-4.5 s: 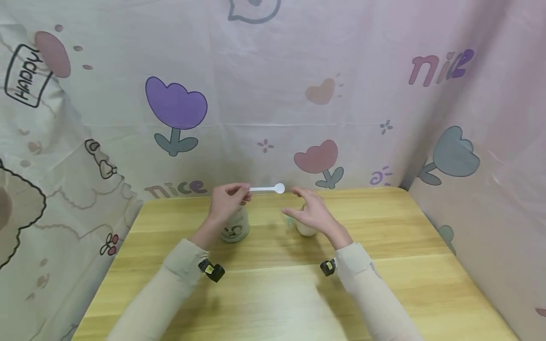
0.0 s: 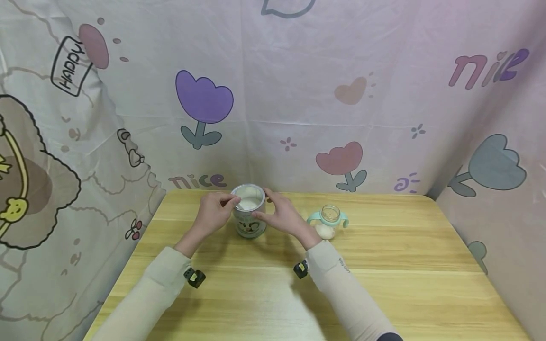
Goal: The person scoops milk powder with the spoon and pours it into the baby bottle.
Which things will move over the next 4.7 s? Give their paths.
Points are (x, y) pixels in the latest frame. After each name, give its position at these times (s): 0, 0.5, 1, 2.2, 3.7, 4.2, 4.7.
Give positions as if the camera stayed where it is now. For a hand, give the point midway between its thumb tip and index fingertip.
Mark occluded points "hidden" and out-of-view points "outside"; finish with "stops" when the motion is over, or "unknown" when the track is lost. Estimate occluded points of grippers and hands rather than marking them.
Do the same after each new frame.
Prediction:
white plastic measuring spoon: (243, 205) (243, 205) (239, 202) (238, 197) (259, 187) (266, 185) (278, 185)
left hand: (233, 200) (232, 200) (225, 195) (214, 193) (233, 183) (241, 181) (254, 180)
right hand: (251, 201) (250, 201) (249, 202) (249, 201) (278, 196) (292, 195) (306, 195)

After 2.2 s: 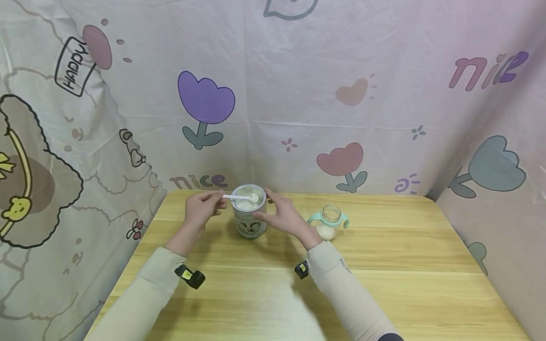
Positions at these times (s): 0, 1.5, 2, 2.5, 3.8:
white plastic measuring spoon: (240, 197) (260, 188) (267, 186) (279, 185) (305, 190)
left hand: (215, 193) (235, 184) (242, 181) (255, 180) (282, 185)
right hand: (251, 202) (280, 196) (293, 195) (307, 195) (321, 206)

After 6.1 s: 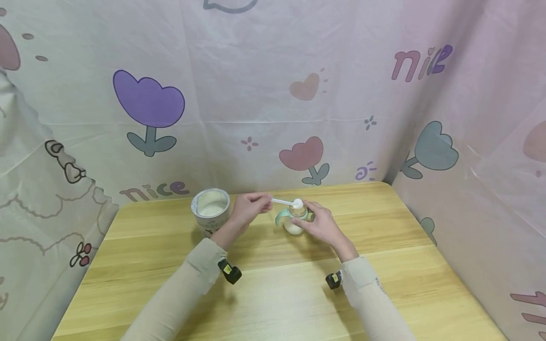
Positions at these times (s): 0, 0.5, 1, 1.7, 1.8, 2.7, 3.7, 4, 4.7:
white plastic measuring spoon: (287, 203) (286, 204) (286, 205) (286, 205) (286, 205) (287, 206) (274, 195) (262, 189) (225, 183)
left hand: (266, 198) (266, 201) (265, 202) (266, 204) (266, 205) (267, 207) (252, 198) (239, 191) (199, 186)

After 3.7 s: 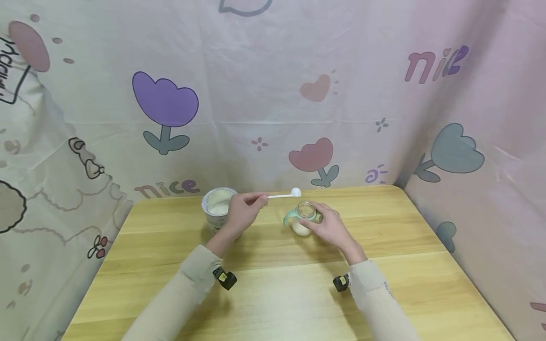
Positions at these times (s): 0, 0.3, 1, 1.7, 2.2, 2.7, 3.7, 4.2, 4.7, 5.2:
white plastic measuring spoon: (283, 195) (271, 188) (235, 182) (216, 189) (209, 198) (210, 201) (217, 205) (217, 207) stops
left hand: (261, 198) (249, 190) (210, 184) (189, 191) (181, 196) (187, 199) (202, 205) (204, 206) stops
right hand: (301, 212) (300, 212) (288, 199) (258, 198) (238, 205) (227, 208) stops

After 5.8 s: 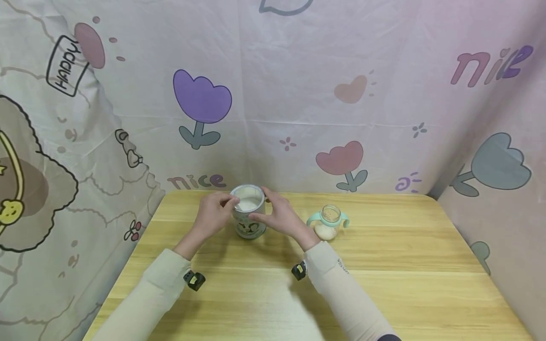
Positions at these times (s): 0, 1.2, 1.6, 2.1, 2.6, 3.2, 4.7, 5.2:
white plastic measuring spoon: (242, 205) (236, 199) (236, 197) (246, 191) (256, 189) (274, 188) (313, 196) (320, 203)
left hand: (230, 201) (210, 193) (209, 193) (218, 188) (230, 184) (250, 182) (291, 188) (299, 194)
right hand: (248, 202) (249, 202) (249, 202) (259, 199) (274, 197) (294, 198) (324, 209) (326, 213)

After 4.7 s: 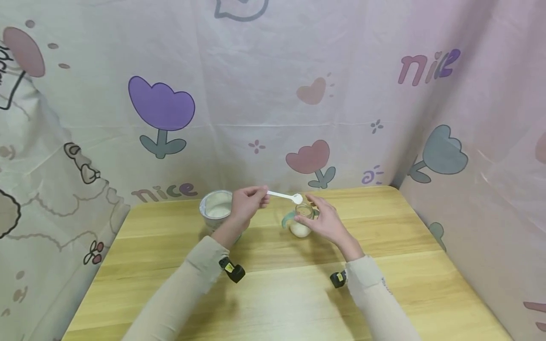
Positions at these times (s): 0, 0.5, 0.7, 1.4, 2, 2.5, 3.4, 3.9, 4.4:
white plastic measuring spoon: (284, 196) (292, 202) stops
left hand: (262, 190) (271, 195) (272, 195) (273, 198) (274, 202) stops

